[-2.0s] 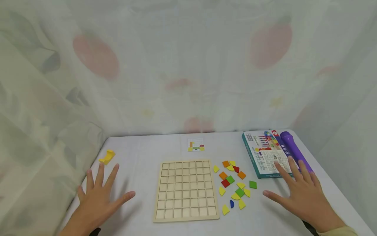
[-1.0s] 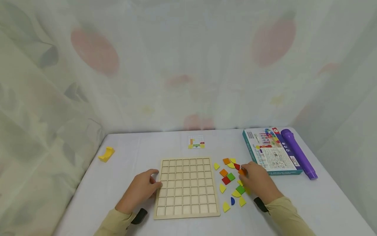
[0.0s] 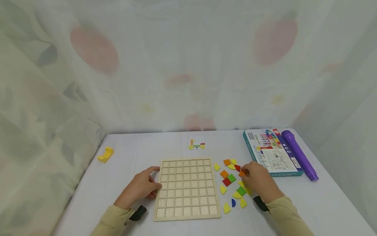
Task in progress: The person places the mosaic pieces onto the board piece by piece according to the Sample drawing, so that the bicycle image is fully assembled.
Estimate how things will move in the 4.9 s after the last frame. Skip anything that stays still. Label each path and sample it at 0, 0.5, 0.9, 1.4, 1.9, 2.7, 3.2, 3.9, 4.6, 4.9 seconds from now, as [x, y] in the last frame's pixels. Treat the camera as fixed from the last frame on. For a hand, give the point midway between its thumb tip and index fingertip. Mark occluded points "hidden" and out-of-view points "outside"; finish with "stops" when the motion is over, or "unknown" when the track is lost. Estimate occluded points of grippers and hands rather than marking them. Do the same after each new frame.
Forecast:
orange square tile: [242, 174] [224, 170] [196, 170] [175, 174] [172, 177] stops
right hand: [238, 177] [218, 172] [191, 171] [169, 176] [166, 178] [166, 177] [166, 178] [209, 164] [222, 163] [221, 165]

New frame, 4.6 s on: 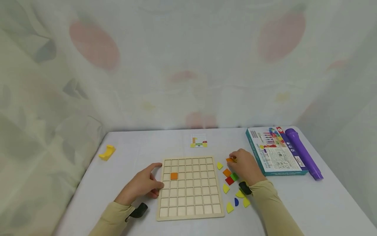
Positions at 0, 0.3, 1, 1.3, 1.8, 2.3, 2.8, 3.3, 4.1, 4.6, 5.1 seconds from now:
orange square tile: [230, 160] [229, 161] [228, 161] [230, 161] [229, 161] [217, 165] [184, 179] [174, 184] stops
right hand: [225, 162] [224, 163] [223, 163] [224, 163] [224, 164] [212, 166] [179, 180] [170, 185] [168, 185] [169, 186] [177, 181]

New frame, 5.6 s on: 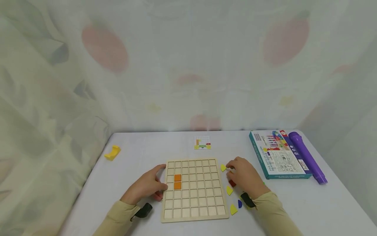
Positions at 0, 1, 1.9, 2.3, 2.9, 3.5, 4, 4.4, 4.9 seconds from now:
orange square tile: [230, 174] [230, 174] [199, 179] [180, 190] [177, 194] stops
right hand: [223, 173] [225, 177] [194, 183] [175, 191] [172, 195] [173, 195] [173, 196] [175, 194] [208, 184]

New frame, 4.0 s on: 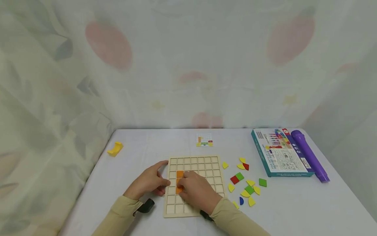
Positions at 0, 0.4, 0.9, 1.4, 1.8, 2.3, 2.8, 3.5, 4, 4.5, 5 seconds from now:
yellow quarter-circle tile: [250, 183] [250, 183] [250, 183] [250, 183] [250, 182] [249, 180] [229, 177] [192, 173] [187, 173] stops
right hand: [175, 192] [177, 190] [210, 181] [245, 185] [245, 185] [243, 184] [223, 179] [186, 175] [181, 175] stops

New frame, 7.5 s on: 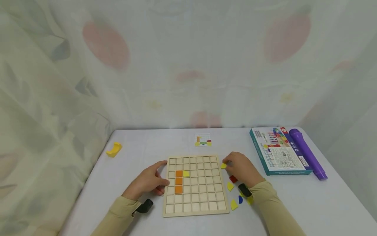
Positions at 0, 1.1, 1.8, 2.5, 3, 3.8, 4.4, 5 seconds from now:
yellow quarter-circle tile: [224, 166] [226, 166] [182, 190] [170, 199] stops
right hand: [221, 167] [221, 168] [179, 192] [166, 201] [167, 202] [167, 201] [192, 183] [226, 181]

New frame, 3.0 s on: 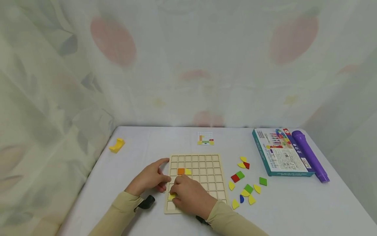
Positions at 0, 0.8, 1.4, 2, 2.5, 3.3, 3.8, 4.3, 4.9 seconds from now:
right hand: [168, 199] [169, 198] [194, 181] [228, 180] [247, 194] [255, 199] [253, 201] stops

